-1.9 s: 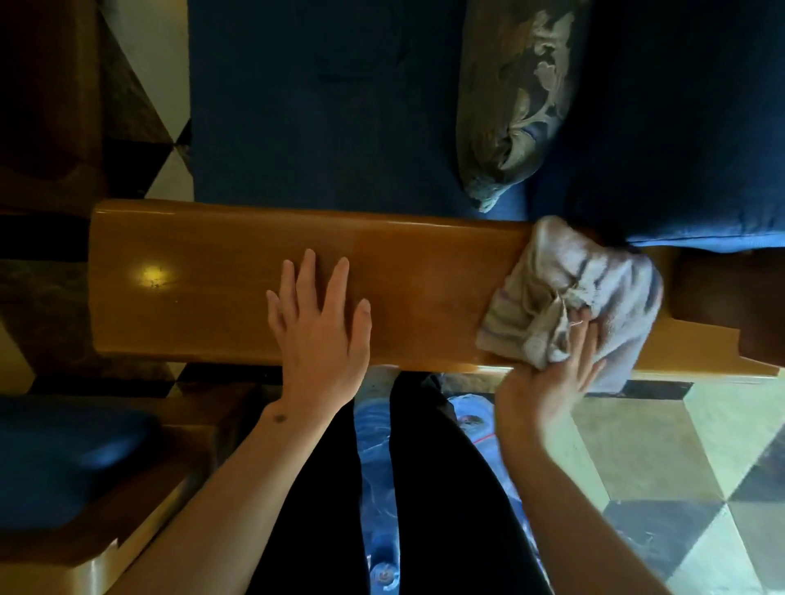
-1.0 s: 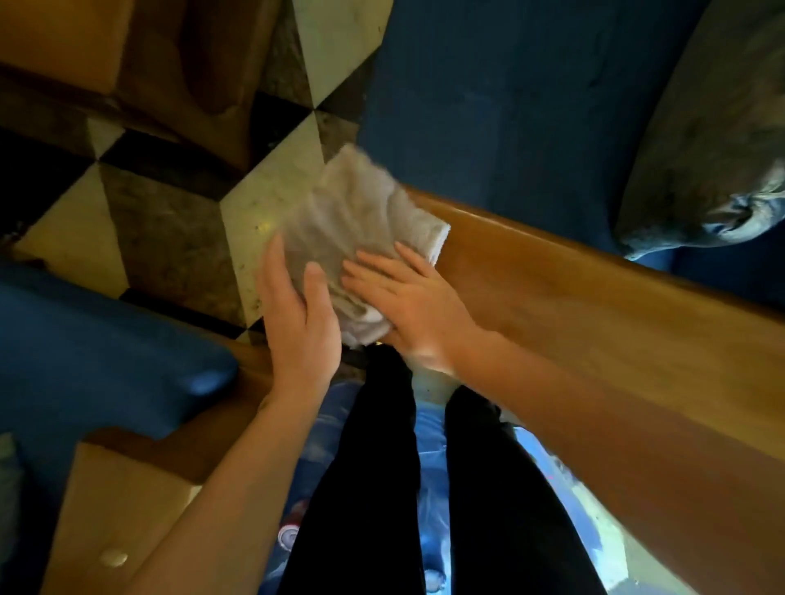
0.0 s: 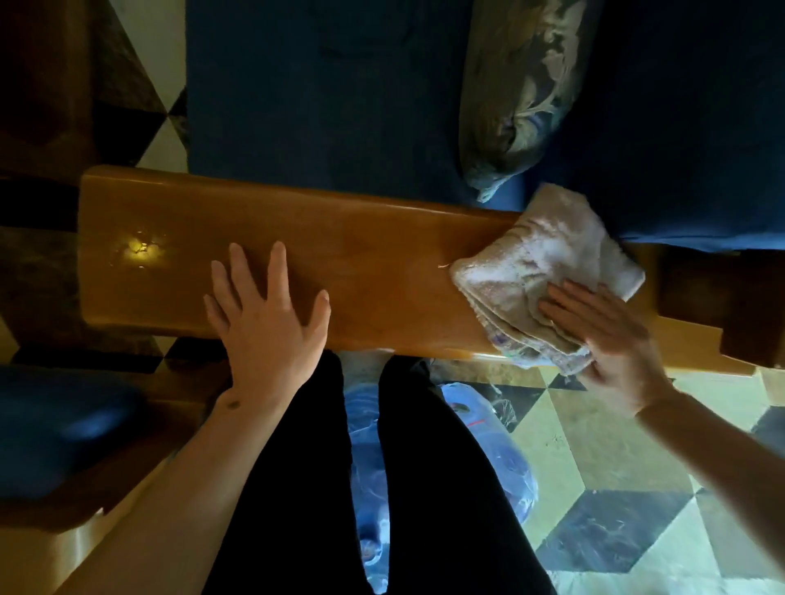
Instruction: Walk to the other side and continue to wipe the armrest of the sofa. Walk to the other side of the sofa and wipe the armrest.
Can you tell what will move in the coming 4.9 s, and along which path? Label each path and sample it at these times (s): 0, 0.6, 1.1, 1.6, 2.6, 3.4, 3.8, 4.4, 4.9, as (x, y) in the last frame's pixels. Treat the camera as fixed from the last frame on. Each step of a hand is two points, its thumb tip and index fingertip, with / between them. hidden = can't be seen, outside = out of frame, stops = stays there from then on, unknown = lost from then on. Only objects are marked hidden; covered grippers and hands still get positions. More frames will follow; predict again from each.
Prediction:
gray folded towel: (547, 277) (295, 284) outside outside outside outside outside outside outside
left hand: (324, 297)/(275, 249) (243, 297)/(226, 271) outside outside outside outside outside outside outside
right hand: (551, 337)/(545, 299) (299, 289)/(292, 279) outside outside outside outside outside outside outside

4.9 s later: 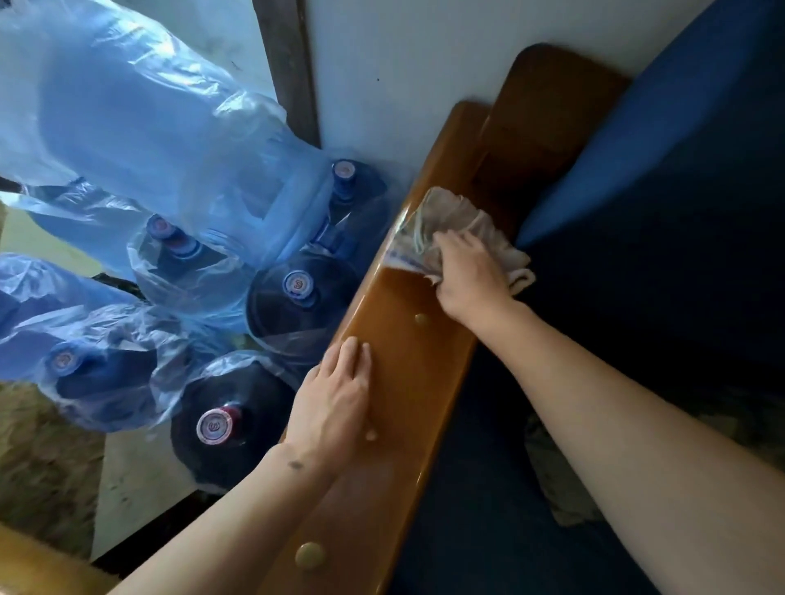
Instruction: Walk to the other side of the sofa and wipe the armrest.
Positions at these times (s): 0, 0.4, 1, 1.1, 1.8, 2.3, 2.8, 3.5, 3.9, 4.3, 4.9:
gray folded towel: (454, 238) (449, 261) (400, 369) (382, 403) outside (372, 490) (456, 221) (336, 467) outside (376, 460) (457, 246)
left hand: (374, 426)/(365, 334) (377, 429)/(363, 333) (259, 517)/(269, 482) (227, 540)/(255, 513) outside/(230, 574) (298, 519)/(286, 463) (371, 469)/(323, 373) (219, 545)/(235, 541) outside/(191, 560) (288, 547)/(294, 497) (314, 481)/(317, 431)
right hand: (437, 279)/(435, 236) (419, 306)/(420, 246) (362, 417)/(366, 348) (340, 455)/(343, 384) outside (410, 534)/(392, 541) (450, 263)/(444, 214) (285, 546)/(307, 463) outside (419, 494)/(375, 476) (441, 286)/(452, 242)

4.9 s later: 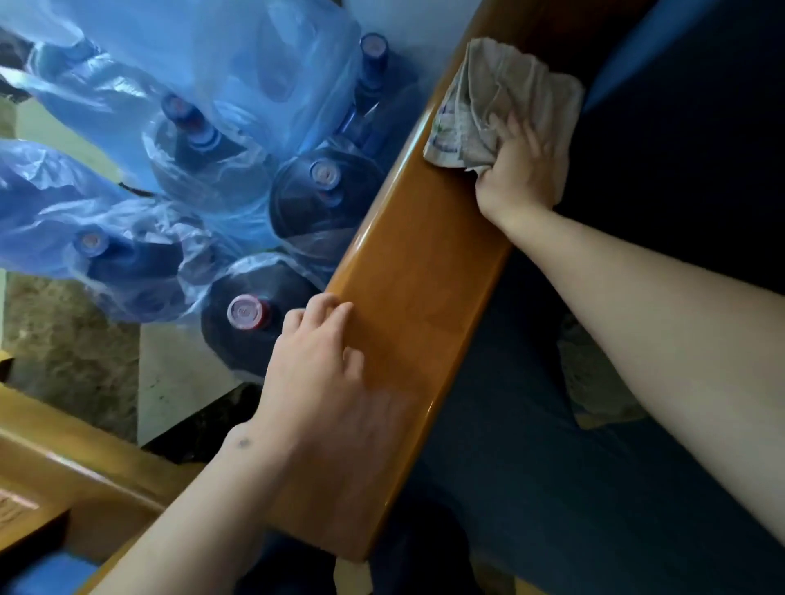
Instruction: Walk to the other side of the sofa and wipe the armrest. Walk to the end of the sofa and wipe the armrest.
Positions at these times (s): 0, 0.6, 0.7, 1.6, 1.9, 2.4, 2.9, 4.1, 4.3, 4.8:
gray folded towel: (507, 113) (341, 473) (344, 488) (508, 86) (467, 195) (328, 452) outside hidden hidden hidden
left hand: (350, 347)/(352, 302) (258, 451)/(256, 415) (280, 477)/(279, 431) (386, 302)/(382, 240) (379, 322)/(380, 271) (242, 536)/(302, 450) outside unknown
right hand: (485, 162)/(500, 111) (358, 536)/(319, 522) (377, 532)/(341, 537) (517, 120)/(504, 85) (458, 236)/(454, 190) (297, 494)/(321, 437) outside unknown

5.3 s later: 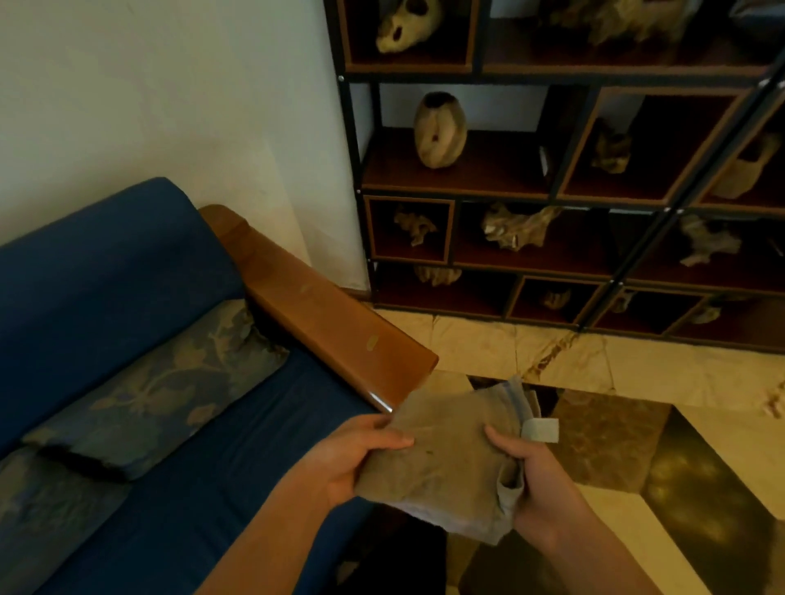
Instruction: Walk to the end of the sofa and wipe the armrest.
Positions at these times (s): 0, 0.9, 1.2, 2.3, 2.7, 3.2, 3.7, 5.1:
gray folded towel: (450, 459) (422, 263) (419, 265) (350, 329) (392, 364) (356, 338) (351, 331) (319, 296)
left hand: (420, 444)/(421, 433) (404, 268)/(384, 255) (401, 333)/(397, 329) (403, 382)/(391, 397) (392, 387)/(385, 403) (389, 353)/(377, 375) (359, 354)/(362, 382) (364, 342)/(358, 355)
right hand: (480, 428)/(477, 412) (430, 247)/(421, 257) (412, 263)/(409, 267) (378, 333)/(345, 335) (425, 353)/(406, 372) (369, 317)/(360, 336) (385, 335)/(358, 346) (351, 303)/(321, 294)

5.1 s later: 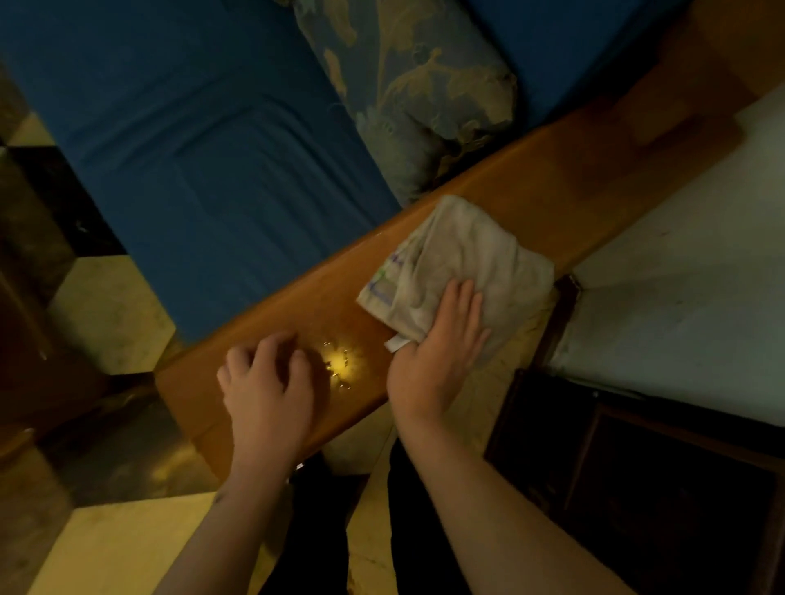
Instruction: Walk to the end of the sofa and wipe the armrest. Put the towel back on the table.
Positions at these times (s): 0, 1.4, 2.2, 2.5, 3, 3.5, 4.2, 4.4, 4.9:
gray folded towel: (460, 274) (592, 173) (353, 312) (279, 376) (311, 421) hidden hidden hidden hidden
left hand: (299, 351)/(289, 330) (454, 309)/(432, 261) (247, 439)/(220, 396) (175, 421)/(163, 399) (249, 417)/(234, 385) unknown
right hand: (427, 342)/(464, 278) (584, 213)/(601, 181) (327, 388)/(340, 317) (257, 463)/(245, 400) (343, 481)/(310, 450) unknown

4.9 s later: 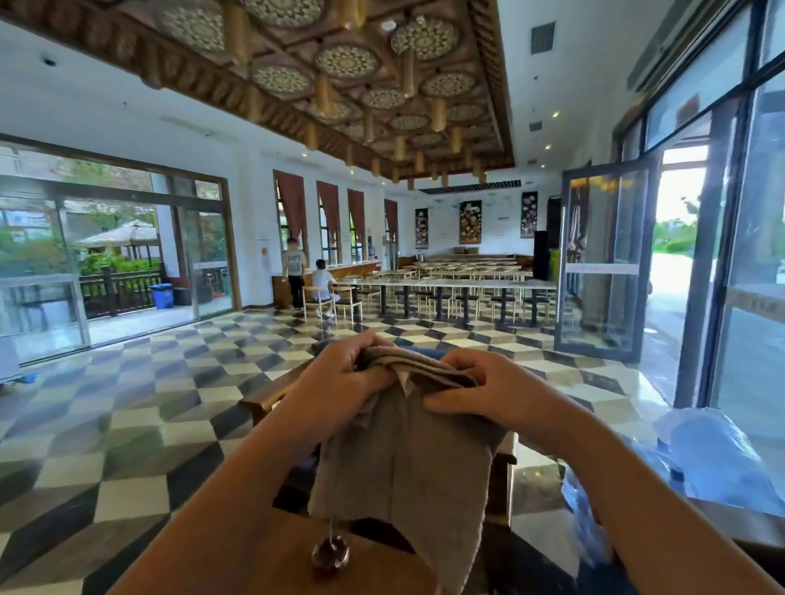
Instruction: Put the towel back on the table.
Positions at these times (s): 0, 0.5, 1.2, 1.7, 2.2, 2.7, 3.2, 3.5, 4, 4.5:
gray folded towel: (411, 448) (453, 351) (426, 322) (356, 324) (291, 351) (283, 397) (292, 466) (283, 490) (272, 524) (284, 531)
left hand: (398, 366)/(409, 358) (443, 312)/(439, 313) (411, 315)/(411, 305) (344, 318)/(339, 311) (284, 346)/(279, 340) (285, 395)/(278, 391) (303, 465)/(294, 468) (295, 491)/(285, 495) (290, 516)/(287, 514) (314, 503)/(296, 518)
right hand: (421, 404)/(422, 384) (469, 338)/(467, 328) (433, 307)/(427, 307) (359, 311)/(352, 313) (283, 340)/(279, 341) (269, 395)/(263, 399) (284, 466)/(282, 468) (274, 492)/(271, 490) (265, 514)/(262, 518) (284, 498)/(281, 512)

